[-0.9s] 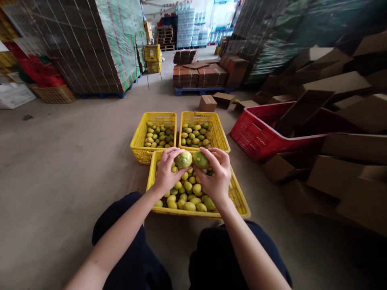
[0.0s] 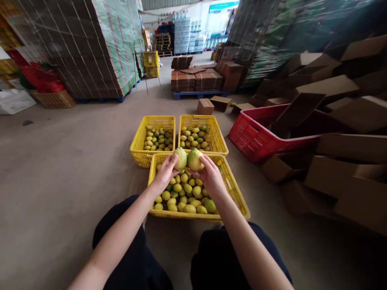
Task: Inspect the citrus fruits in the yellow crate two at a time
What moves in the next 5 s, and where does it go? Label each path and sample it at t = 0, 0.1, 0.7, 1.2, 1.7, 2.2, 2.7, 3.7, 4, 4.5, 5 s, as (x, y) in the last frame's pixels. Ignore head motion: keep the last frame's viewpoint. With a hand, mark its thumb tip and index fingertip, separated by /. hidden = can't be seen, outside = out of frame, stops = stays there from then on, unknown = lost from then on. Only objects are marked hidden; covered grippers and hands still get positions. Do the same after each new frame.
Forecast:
large bumpy green lemon: (195, 160) (195, 160) (192, 163) (191, 160) (191, 160) (187, 161) (193, 164) (190, 163) (191, 162) (190, 163) (199, 163)
right hand: (199, 157)/(197, 153) (193, 160)/(193, 154) (195, 159)/(192, 162) (194, 161)/(195, 160) (194, 162)/(194, 161) (194, 162)/(195, 160) (191, 163)/(191, 161) (191, 163)/(188, 161) (195, 160)/(193, 161) (194, 161)/(191, 162) (189, 163)/(197, 156)

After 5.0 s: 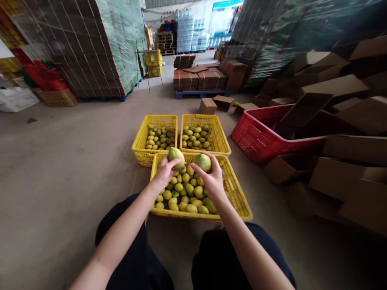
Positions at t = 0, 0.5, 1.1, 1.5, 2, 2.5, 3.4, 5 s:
yellow-green lemon: (175, 157) (180, 162) (174, 162) (174, 164) (174, 162) (173, 163) (165, 171) hidden
large bumpy green lemon: (203, 163) (203, 165) (196, 165) (200, 167) (197, 166) (196, 167) (227, 173) hidden
left hand: (183, 157)/(180, 153) (188, 167)/(184, 155) (172, 150)/(180, 155) (169, 153)/(176, 145) (168, 150)/(174, 144) (169, 151)/(174, 148) (164, 164)/(166, 164) (149, 197)/(148, 192)
right hand: (192, 163)/(200, 155) (192, 168)/(204, 157) (204, 157)/(191, 156) (205, 158)/(200, 152) (204, 154)/(200, 151) (202, 156)/(200, 153) (233, 167)/(229, 157) (190, 192)/(189, 191)

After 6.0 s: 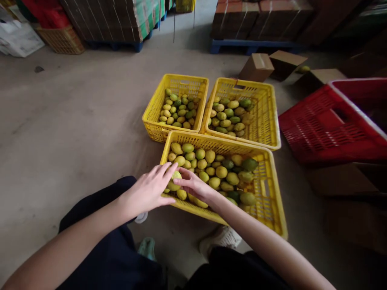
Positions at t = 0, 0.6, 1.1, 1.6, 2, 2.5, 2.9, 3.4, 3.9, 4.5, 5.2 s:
small greenish-yellow lemon: (175, 179) (167, 176) (171, 172) (193, 173) (203, 161) (210, 164) (215, 175) (211, 174) (201, 169) stops
large yellow lemon: hidden hidden (192, 182) (246, 185) (239, 190) (267, 180) (244, 178) (249, 185) (236, 180) (238, 175) (241, 177)
left hand: (173, 196)/(179, 166) (169, 184)/(173, 167) (174, 185)/(176, 164) (190, 149)/(206, 171) (199, 150)/(204, 151) (227, 185)/(214, 145) (227, 192)/(227, 161) (225, 187)/(221, 156) (196, 152)/(210, 167) (195, 154)/(211, 168) (195, 155)/(210, 167)

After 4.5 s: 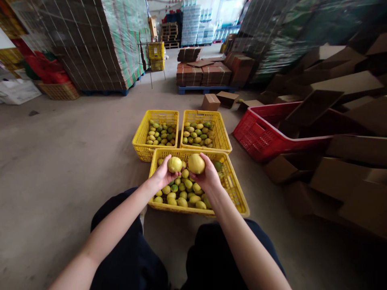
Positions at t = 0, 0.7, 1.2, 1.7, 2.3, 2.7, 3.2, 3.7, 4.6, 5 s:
small greenish-yellow lemon: (175, 165) (175, 166) (175, 166) (174, 165) (176, 161) (176, 159) (178, 158) (176, 152) stops
large yellow lemon: (196, 164) (198, 164) (196, 165) (195, 165) (194, 164) (196, 158) (195, 157) (195, 155) (193, 156) (192, 157)
left hand: (171, 156)/(181, 162) (171, 157)/(181, 162) (171, 157)/(182, 162) (170, 157)/(181, 162) (177, 157)/(171, 154) (183, 164)/(176, 151) (185, 166)/(179, 151) (171, 152)/(172, 149) (171, 152)/(171, 152) (170, 150)/(171, 149)
right hand: (199, 153)/(196, 158) (202, 155)/(196, 159) (200, 156)/(194, 159) (199, 156)/(194, 161) (196, 154)/(200, 157) (187, 161)/(198, 150) (188, 162)/(196, 149) (195, 156)/(200, 150) (194, 157)/(193, 151) (193, 156)/(196, 155)

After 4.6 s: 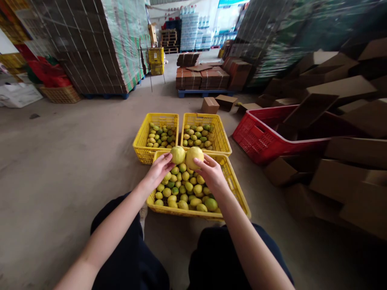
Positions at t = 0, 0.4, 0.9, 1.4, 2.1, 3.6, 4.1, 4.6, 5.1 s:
small greenish-yellow lemon: (177, 155) (176, 156) (177, 156) (174, 156) (175, 157) (171, 160) (172, 166) (175, 169) (175, 171)
large yellow lemon: (194, 158) (193, 160) (194, 160) (190, 161) (191, 164) (194, 169) (195, 172) (191, 175) (191, 176)
left hand: (172, 155)/(172, 154) (171, 153)/(172, 151) (175, 156)/(174, 153) (169, 152)/(170, 151) (177, 157)/(175, 155) (170, 152)/(175, 157) (169, 153)/(178, 163) (171, 156)/(182, 165) (173, 157)/(183, 166)
right hand: (195, 159)/(193, 154) (194, 158)/(197, 158) (192, 160)/(192, 157) (196, 158)/(191, 159) (188, 161)/(186, 159) (198, 157)/(189, 162) (197, 159)/(190, 163) (194, 162)/(189, 167) (193, 163)/(186, 167)

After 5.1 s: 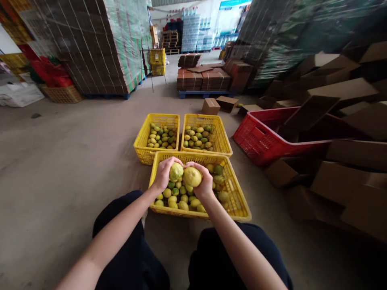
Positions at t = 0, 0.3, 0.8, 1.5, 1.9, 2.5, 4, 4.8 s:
small greenish-yellow lemon: (176, 172) (176, 172) (175, 168) (175, 160) stops
large yellow lemon: (192, 177) (192, 177) (195, 169) (199, 164) (198, 165) (198, 165) (197, 168) (196, 169)
left hand: (174, 157)/(184, 166) (174, 158)/(184, 167) (177, 158)/(183, 164) (170, 154)/(180, 156) (169, 157)/(179, 155) (176, 156)/(185, 158) stops
right hand: (194, 164)/(187, 168) (195, 164)/(188, 168) (198, 158)/(192, 160) (203, 157)/(198, 157) (202, 157)/(197, 158) (202, 158)/(196, 159) (200, 159)/(195, 162) (198, 161)/(194, 164)

